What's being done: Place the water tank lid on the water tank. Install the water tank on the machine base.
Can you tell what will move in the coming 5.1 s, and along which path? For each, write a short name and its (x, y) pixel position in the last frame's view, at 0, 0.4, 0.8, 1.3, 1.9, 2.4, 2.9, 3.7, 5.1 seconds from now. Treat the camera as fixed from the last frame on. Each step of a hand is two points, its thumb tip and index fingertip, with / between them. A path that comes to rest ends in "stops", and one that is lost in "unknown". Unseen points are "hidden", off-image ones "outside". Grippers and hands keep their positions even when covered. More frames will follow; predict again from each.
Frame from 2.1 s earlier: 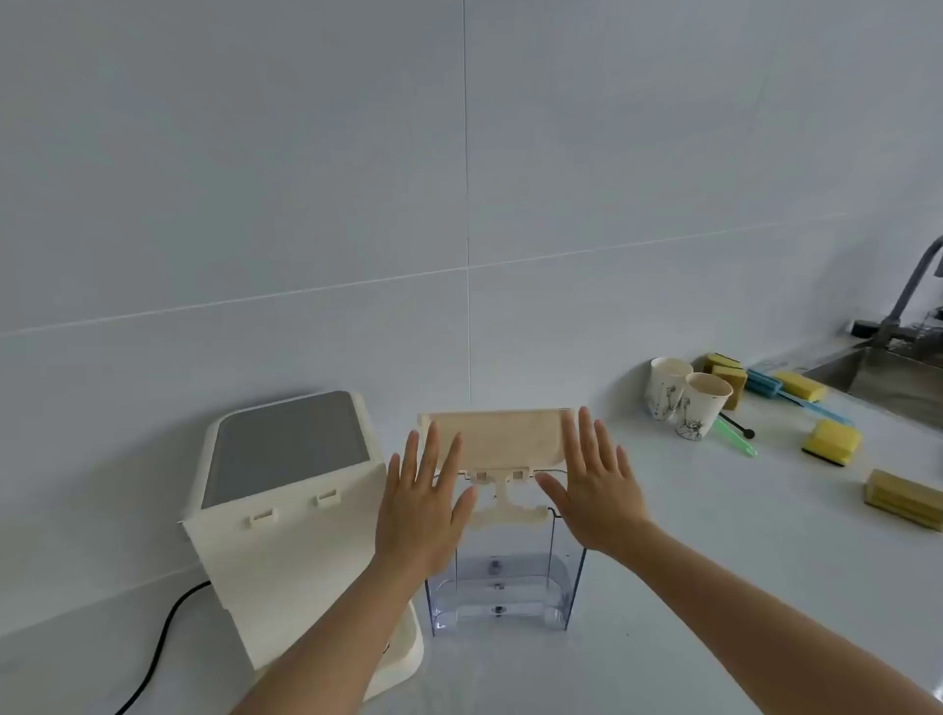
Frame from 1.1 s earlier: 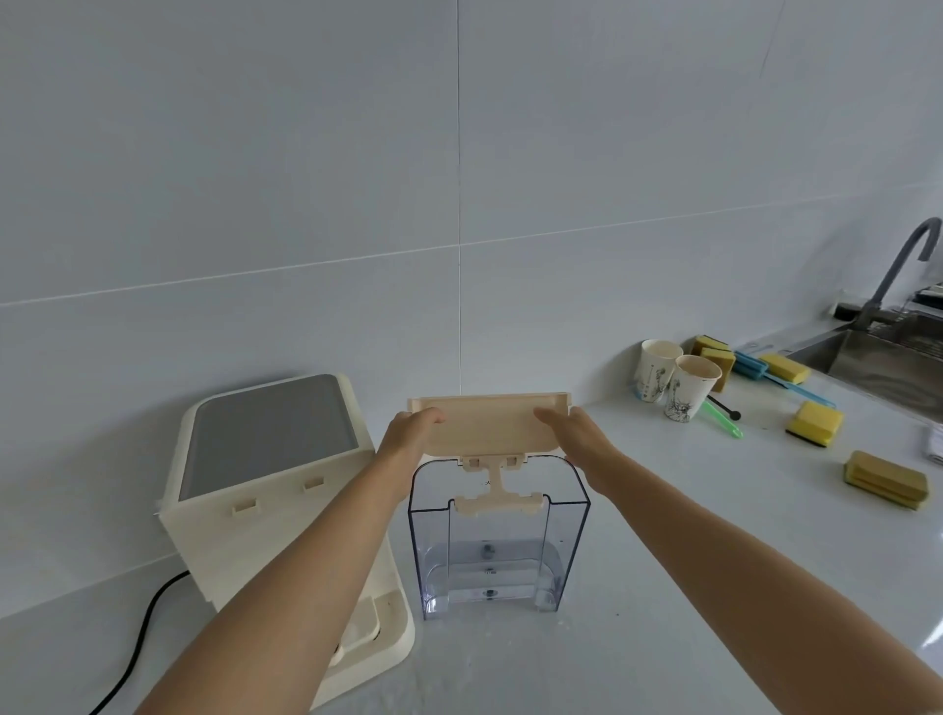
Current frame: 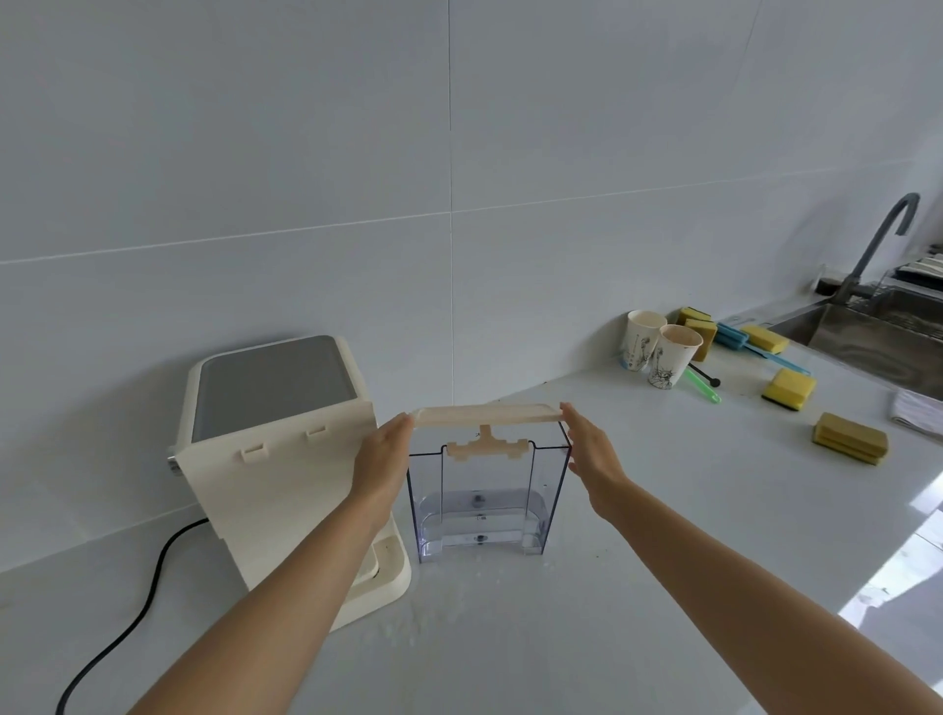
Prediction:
cream water tank lid: (486, 414) (486, 430) (490, 429) (487, 429) (486, 430) (482, 437) (481, 448) (481, 440) (491, 441)
clear plastic water tank: (485, 494) (485, 494) (485, 494) (485, 494) (484, 501) (481, 514) (485, 547) (474, 548) (493, 519)
left hand: (415, 413)/(416, 431) (412, 445)/(420, 472) (413, 444)/(432, 448) (444, 438)/(414, 478) (440, 434)/(426, 450) (459, 426)/(435, 439) (457, 430)/(467, 415) (519, 470)/(457, 434) (463, 481)/(432, 437)
right hand: (564, 403)/(558, 407) (563, 431)/(553, 431) (570, 419)/(570, 428) (526, 392)/(528, 408) (526, 411)/(530, 425) (518, 442)/(539, 451) (481, 465)/(506, 468) (464, 395)/(468, 384) (521, 428)/(525, 405)

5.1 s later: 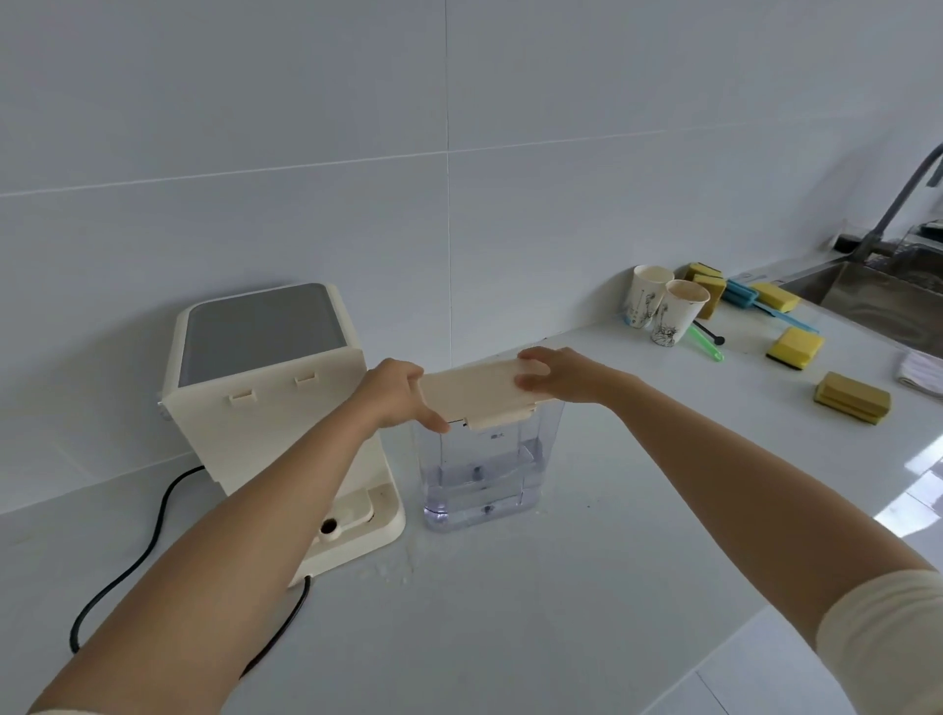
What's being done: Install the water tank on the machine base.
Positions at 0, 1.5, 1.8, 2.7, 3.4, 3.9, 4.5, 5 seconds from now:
cream water tank lid: (482, 391) (491, 396) (479, 395) (274, 362) (256, 354) (273, 384) (277, 393) (277, 391)
clear plastic water tank: (485, 469) (486, 469) (479, 473) (300, 464) (278, 453) (292, 475) (295, 482) (296, 485)
left hand: (453, 430)/(421, 385) (453, 449)/(435, 403) (439, 454)/(426, 408) (237, 459)/(223, 416) (218, 447)/(208, 412) (231, 475)/(226, 433) (240, 482)/(226, 441) (239, 481)/(225, 438)
right hand: (513, 379)/(520, 357) (526, 461)/(533, 401) (521, 461)/(521, 399) (352, 427)/(333, 368) (326, 418)/(312, 372) (336, 445)/(318, 389) (338, 455)/(320, 396) (338, 456)/(327, 399)

